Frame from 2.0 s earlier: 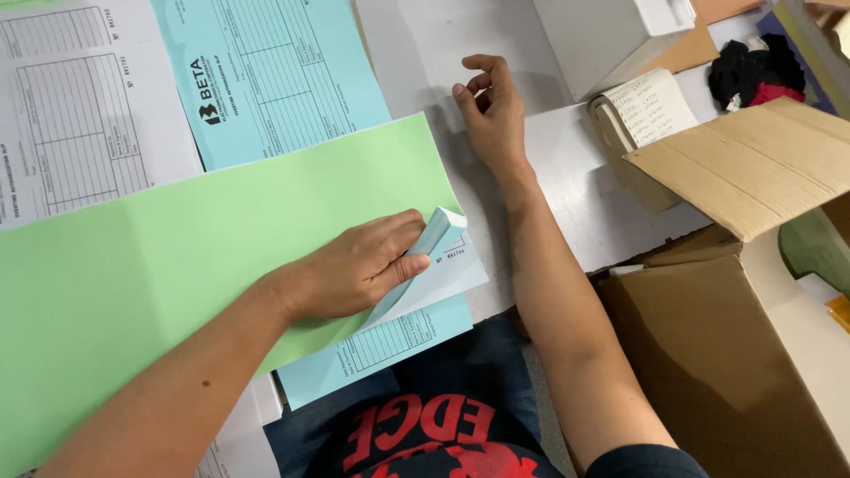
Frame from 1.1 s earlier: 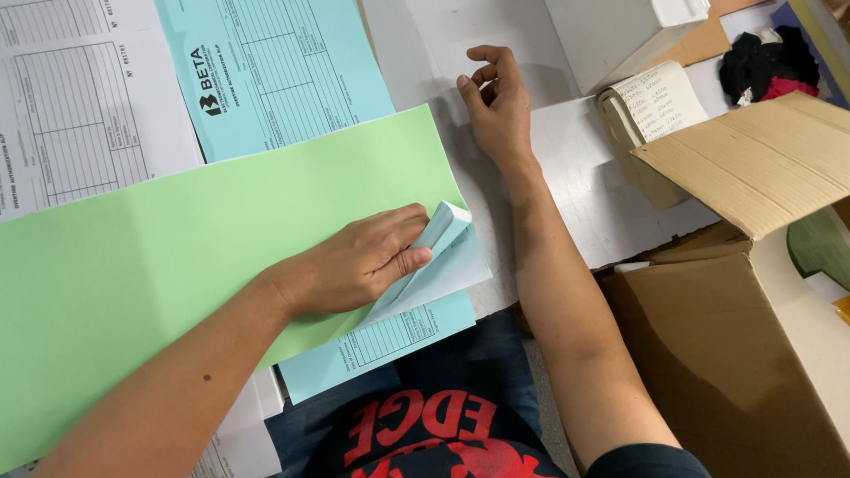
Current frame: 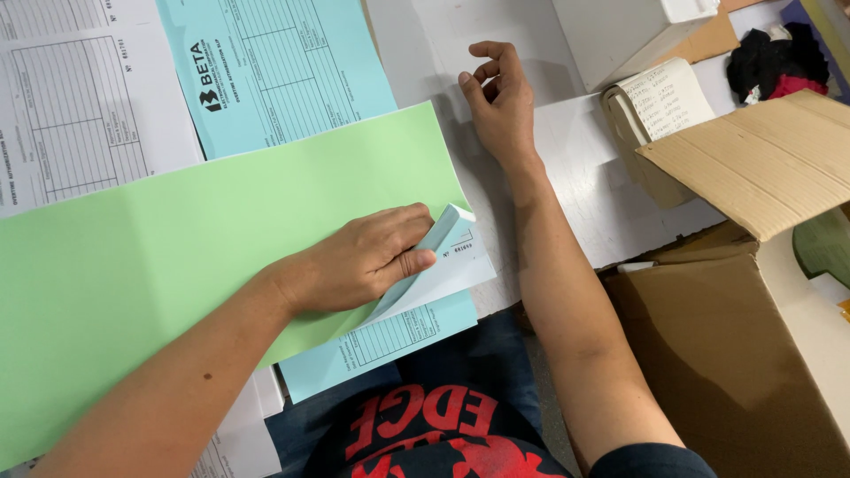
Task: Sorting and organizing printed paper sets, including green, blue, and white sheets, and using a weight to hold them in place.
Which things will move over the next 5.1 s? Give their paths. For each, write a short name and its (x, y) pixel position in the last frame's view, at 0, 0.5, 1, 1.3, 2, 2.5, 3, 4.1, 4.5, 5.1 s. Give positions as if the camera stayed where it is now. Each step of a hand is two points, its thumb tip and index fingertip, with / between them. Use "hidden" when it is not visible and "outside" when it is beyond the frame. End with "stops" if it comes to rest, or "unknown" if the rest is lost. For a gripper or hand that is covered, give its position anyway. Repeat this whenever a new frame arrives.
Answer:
green-covered paper set: (215, 263) (216, 263) (217, 264) (219, 262) (215, 257) (207, 246) (235, 251) stops
left hand: (436, 255)/(420, 252) (439, 260)/(408, 256) (438, 269)/(424, 256) (439, 276)/(423, 254) (433, 302)/(401, 259) (430, 303)/(402, 256) (442, 287)/(428, 270) outside/(706, 459) outside/(677, 434) (239, 250)/(228, 179)
right hand: (463, 77)/(476, 52) (462, 79)/(475, 53) (461, 79)/(474, 53) (461, 80)/(475, 53) (463, 74)/(477, 50) (471, 72)/(486, 46) (489, 74)/(496, 81) (528, 196)/(541, 179) (524, 244)/(546, 209) (541, 188)/(498, 183)

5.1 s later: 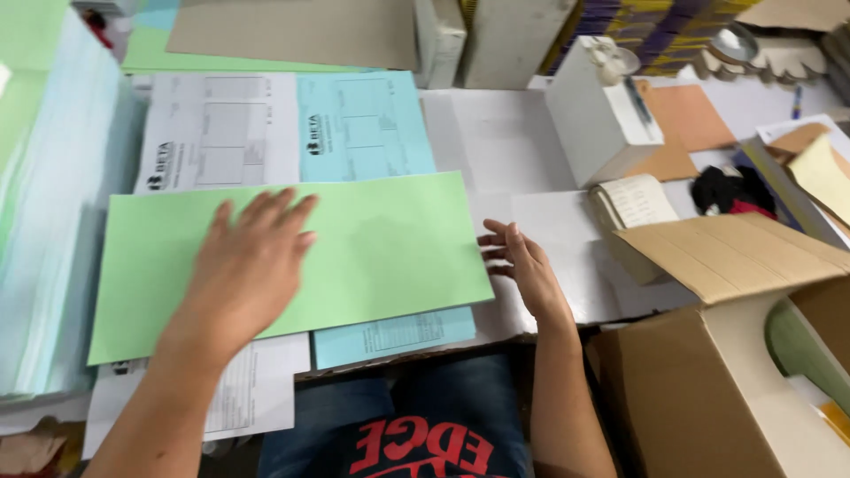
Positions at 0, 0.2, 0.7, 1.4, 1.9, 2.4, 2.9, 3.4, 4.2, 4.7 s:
green-covered paper set: (299, 262) (300, 274) (294, 267) (287, 258) (281, 246) (279, 271) (275, 271) (277, 273) (303, 274) (288, 272)
left hand: (306, 238)/(306, 199) (183, 293)/(164, 255) (170, 282)/(136, 239) (14, 342)/(6, 294) (116, 314)/(85, 310) (146, 300)/(104, 315) (149, 308)/(118, 316) (157, 306)/(119, 319) (167, 300)/(133, 311) (144, 323)/(137, 327)
right hand: (510, 224)/(484, 228) (466, 232)/(464, 235) (441, 241)/(454, 219) (493, 277)/(497, 252) (468, 256)/(471, 243) (421, 212)/(433, 204) (279, 304)/(269, 230) (315, 261)/(318, 184) (25, 173)/outside outside

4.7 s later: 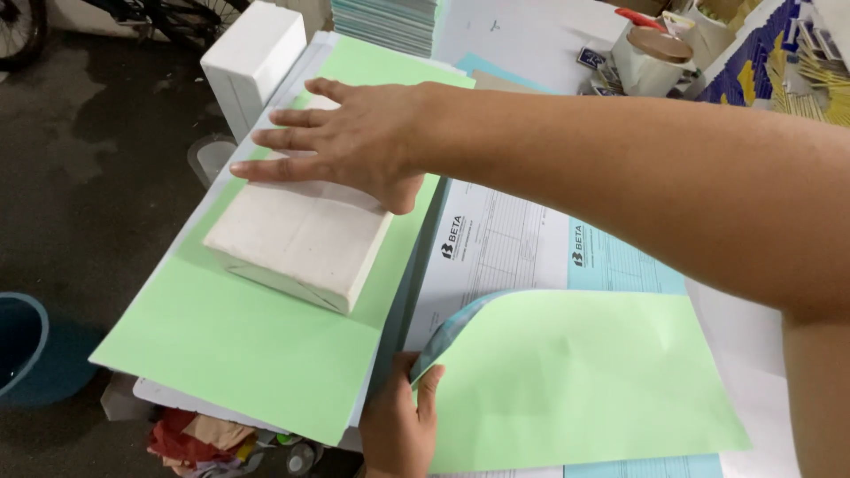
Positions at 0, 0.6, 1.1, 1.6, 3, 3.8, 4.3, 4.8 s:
green-covered paper set: (564, 378) (567, 381) (560, 372) (530, 380) (574, 381) (530, 362) (533, 369) (542, 367)
white block paperweight: (308, 219) (489, 154) (569, 227) (569, 236) stops
left hand: (438, 367)/(421, 362) (438, 367)/(409, 354) (433, 355)/(400, 343) (433, 356)/(406, 341) (440, 361)/(424, 326) (417, 337)/(391, 323) (419, 349)/(393, 332) (422, 341)/(398, 326)
right hand: (422, 221)/(229, 174) (604, 220)/(507, 76) (599, 276)/(559, 179) (418, 135)/(453, 103) (369, 461)/(315, 381) outside unknown

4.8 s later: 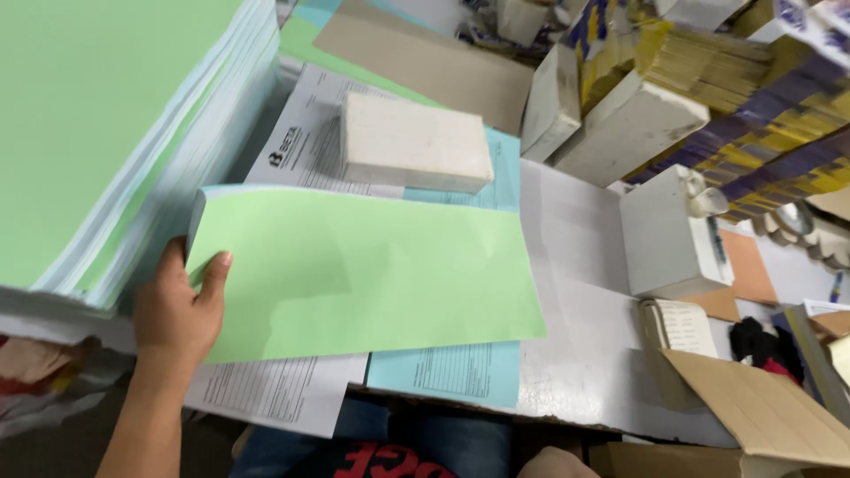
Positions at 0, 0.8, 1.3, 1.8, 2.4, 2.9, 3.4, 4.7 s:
green-covered paper set: (369, 275) (400, 295) (113, 103) (59, 139) (38, 125) (117, 170) (132, 172) (15, 149)
white block paperweight: (414, 142) (414, 142) (414, 142) (414, 142) (414, 142) (414, 142) (414, 142) (413, 182)
left hand: (226, 253)/(204, 242) (184, 312)/(181, 290) outside outside outside unknown
right hand: (626, 450)/(657, 410) (541, 292)/(538, 290) outside outside outside outside outside (399, 227)/(359, 129)

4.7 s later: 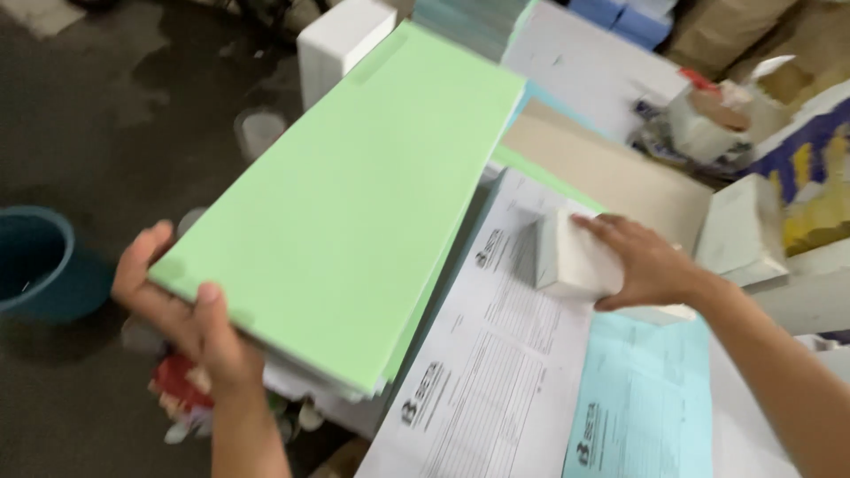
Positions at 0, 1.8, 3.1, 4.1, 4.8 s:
green-covered paper set: (352, 206) outside stops
white block paperweight: (604, 263) (493, 135) stops
right hand: (597, 308)/(575, 211) outside (760, 468)/(750, 461) (767, 477)/(763, 471) (772, 470)/(777, 464)

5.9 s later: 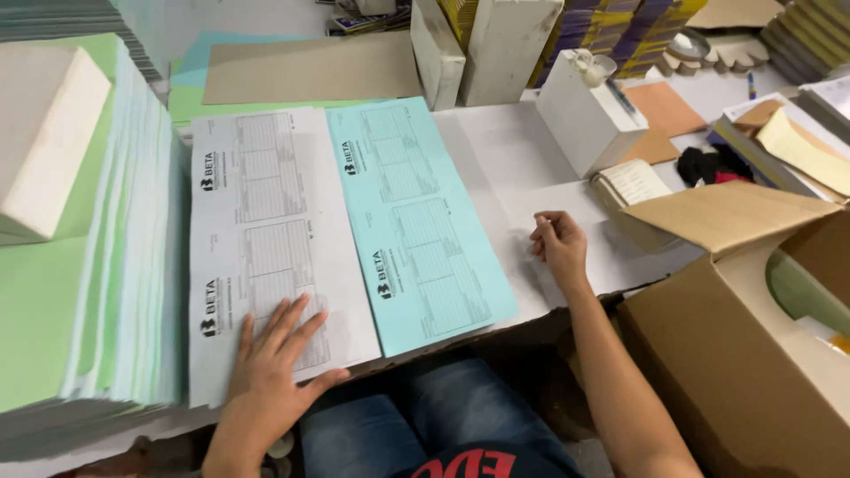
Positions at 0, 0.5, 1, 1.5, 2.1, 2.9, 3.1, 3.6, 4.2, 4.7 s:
white printed form sheet: (270, 232) (270, 232) (270, 232) (270, 238) (313, 224) (376, 201) (407, 134) (291, 200) (355, 209) (394, 214)
blue printed form sheet: (414, 212) (414, 212) (414, 212) (414, 212) (414, 212) (427, 268) (446, 190) (377, 188) (407, 159) (429, 155)
white printed form sheet: hidden hidden hidden hidden (251, 275) (276, 225) (286, 232) (220, 289) (271, 229) (309, 184)
left hand: (347, 372)/(325, 307) (315, 380)/(302, 339) (262, 378)/(248, 353) (237, 383)/(226, 374) (313, 387)/(281, 338) (283, 369)/(280, 361) (286, 367)/(286, 357) (293, 350)/(284, 341) (301, 381)/(289, 349) (284, 365)/(280, 353)
right hand: (541, 217)/(537, 217) (533, 216)/(530, 218) (299, 395)/(284, 342) (298, 369)/(298, 357) (407, 339)/(406, 317) (472, 283)/(467, 266) (488, 201)/(481, 140) (320, 349)/(316, 324) (436, 330)/(442, 312) (458, 332)/(467, 325)

